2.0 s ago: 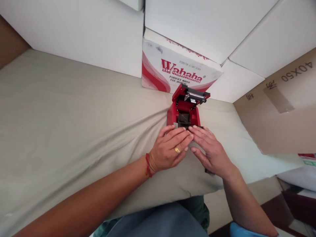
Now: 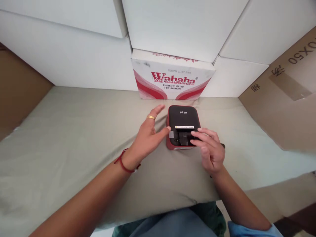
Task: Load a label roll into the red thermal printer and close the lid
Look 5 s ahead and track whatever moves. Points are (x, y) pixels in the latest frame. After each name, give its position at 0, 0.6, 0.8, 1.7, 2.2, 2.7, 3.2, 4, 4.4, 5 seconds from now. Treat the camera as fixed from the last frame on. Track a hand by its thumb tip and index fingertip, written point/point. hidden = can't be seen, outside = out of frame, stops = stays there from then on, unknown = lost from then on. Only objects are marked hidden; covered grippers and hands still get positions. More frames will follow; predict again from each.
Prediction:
black label roll: (184, 138) (184, 138) (184, 138) (183, 122) (207, 154) (199, 162) stops
black label roll: (220, 152) (220, 152) (220, 152) (220, 152) (219, 152) (219, 153) (241, 155) (189, 122) (183, 124) (180, 127)
left hand: (169, 127)/(165, 105) (170, 132)/(160, 107) (171, 132)/(161, 108) (164, 128)/(166, 128) (163, 125)/(165, 127) (162, 119)/(165, 122) (160, 119)/(165, 120) (187, 153)/(193, 148) (187, 148)/(191, 147) (186, 147)/(191, 148)
right hand: (202, 147)/(189, 141) (198, 148)/(189, 141) (197, 150)/(188, 141) (188, 124)/(184, 119) (212, 148)/(206, 145) (218, 143)/(213, 140) (243, 156)/(235, 147) (189, 119)/(183, 112) (184, 118)/(179, 114) (211, 95)/(208, 93)

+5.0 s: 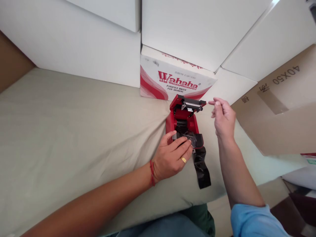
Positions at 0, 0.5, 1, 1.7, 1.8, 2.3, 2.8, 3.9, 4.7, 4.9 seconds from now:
black label roll: (200, 161) (200, 161) (200, 161) (200, 161) (200, 161) (200, 161) (200, 161) (200, 161) (195, 136) (188, 132)
black label roll: (182, 129) (185, 134) (190, 142) (190, 142) (190, 142) (190, 142) (186, 132) (209, 152) (207, 157) (207, 157)
left hand: (189, 150)/(194, 151) (188, 151)/(194, 153) (181, 140)/(190, 132) (177, 135)/(172, 112) (177, 136)/(167, 108) (176, 136)/(167, 109) (162, 123)/(161, 125) (167, 120)/(157, 133) (162, 119)/(160, 126) (176, 138)/(177, 137)
right hand: (215, 102)/(210, 100) (214, 115)/(199, 114) (205, 128)/(194, 129) (208, 142)/(192, 139) (207, 150)/(192, 146) (206, 152)/(194, 149) (189, 126)/(183, 125) (204, 143)/(198, 140) (202, 132)/(194, 127) (187, 124)/(183, 120)

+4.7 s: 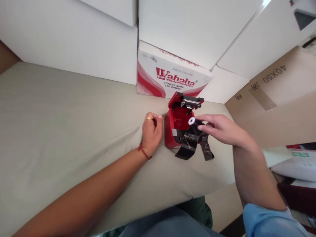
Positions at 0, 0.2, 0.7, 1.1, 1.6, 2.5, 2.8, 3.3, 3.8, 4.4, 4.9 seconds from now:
red thermal printer with black lid: (181, 123) (181, 123) (181, 123) (181, 123) (181, 123) (183, 125) (184, 125) (188, 124) (188, 125) (185, 125) (184, 124)
black label roll: (194, 130) (186, 127) (183, 124) (181, 124) (183, 126) (186, 133) (189, 137) stops
left hand: (160, 115)/(158, 122) (175, 132)/(177, 131) (189, 147)/(195, 146) (192, 149)/(197, 150) (190, 146)/(196, 145) (193, 156)/(200, 154) (192, 155)/(198, 155) (173, 128)/(181, 128) (174, 129)/(166, 106) (174, 131)/(163, 104) (174, 128)/(165, 105)
right hand: (200, 127)/(193, 122) (185, 120)/(180, 116) (182, 120)/(176, 113) (213, 97)/(208, 98) (186, 120)/(179, 118) (215, 102)/(197, 104) (205, 125)/(192, 126) (204, 126)/(192, 126) (210, 143)/(192, 139) (205, 141)/(194, 139) (200, 127)/(193, 130)

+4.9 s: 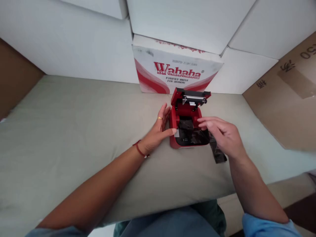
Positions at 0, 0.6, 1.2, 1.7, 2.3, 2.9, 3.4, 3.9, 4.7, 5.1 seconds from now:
black label roll: (187, 127) (189, 126) (212, 161) (206, 168) stops
black label roll: (218, 151) (218, 151) (218, 151) (214, 143) (194, 144) (181, 127) (180, 130) (189, 136) stops
left hand: (175, 129)/(167, 103) (165, 115)/(166, 111) (164, 128)/(164, 126) (164, 127)/(165, 126) (162, 121)/(163, 122) (192, 150)/(201, 145) (193, 152)/(199, 151) (193, 152)/(198, 154) (172, 126)/(184, 121) (178, 133)/(171, 107)
right hand: (204, 126)/(197, 130) (190, 123)/(187, 118) (214, 153)/(212, 150) (213, 138)/(208, 132) (205, 132)/(200, 125) (187, 118)/(180, 114) (217, 89)/(212, 86) (216, 113)/(202, 113) (210, 126)/(197, 126) (213, 138)/(194, 130)

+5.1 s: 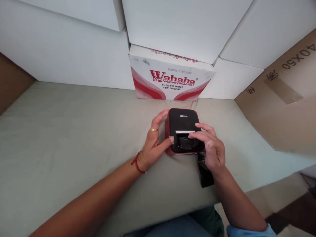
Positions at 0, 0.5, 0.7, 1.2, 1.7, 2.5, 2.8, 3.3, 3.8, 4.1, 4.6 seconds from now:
black label roll: (205, 171) (205, 171) (205, 171) (205, 171) (205, 171) (204, 166) (223, 154) (184, 130) (179, 133) (181, 132) (190, 142)
black label roll: (186, 142) (186, 142) (186, 142) (185, 133) (196, 136) (213, 172) stops
left hand: (174, 138)/(167, 113) (173, 137)/(162, 110) (174, 139)/(166, 111) (174, 137)/(169, 112) (174, 135)/(172, 113) (172, 131)/(172, 114) (168, 123)/(168, 112) (184, 153)/(189, 143) (190, 154)/(192, 157) (191, 158)/(194, 160) (187, 162)/(199, 159)
right hand: (208, 143)/(190, 135) (199, 159)/(189, 149) (196, 160)/(188, 150) (189, 128)/(184, 128) (202, 137)/(197, 127) (210, 160)/(206, 156) (225, 156)/(215, 149) (188, 123)/(185, 118) (214, 103)/(211, 104) (212, 97)/(200, 97) (204, 132)/(192, 130)

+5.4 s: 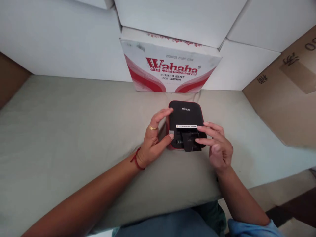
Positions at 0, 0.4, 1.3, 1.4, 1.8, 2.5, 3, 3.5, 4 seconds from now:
black label roll: (191, 141) (191, 141) (191, 141) (191, 141) (185, 127) (201, 164) stops
black label roll: (215, 170) (215, 170) (215, 170) (215, 170) (215, 170) (215, 170) (223, 160) (188, 137) (177, 127)
left hand: (172, 134)/(168, 111) (172, 134)/(167, 104) (163, 119)/(163, 109) (159, 117)/(160, 114) (161, 127)/(163, 127) (162, 130)/(163, 128) (162, 129)/(163, 128) (172, 141)/(177, 139) (187, 151)/(196, 150)
right hand: (214, 146)/(195, 142) (209, 147)/(193, 144) (197, 118)/(192, 120) (193, 118)/(187, 117) (188, 125)/(182, 120) (211, 144)/(206, 139) (227, 155)/(223, 149) (193, 126)/(186, 119) (182, 119)/(177, 115)

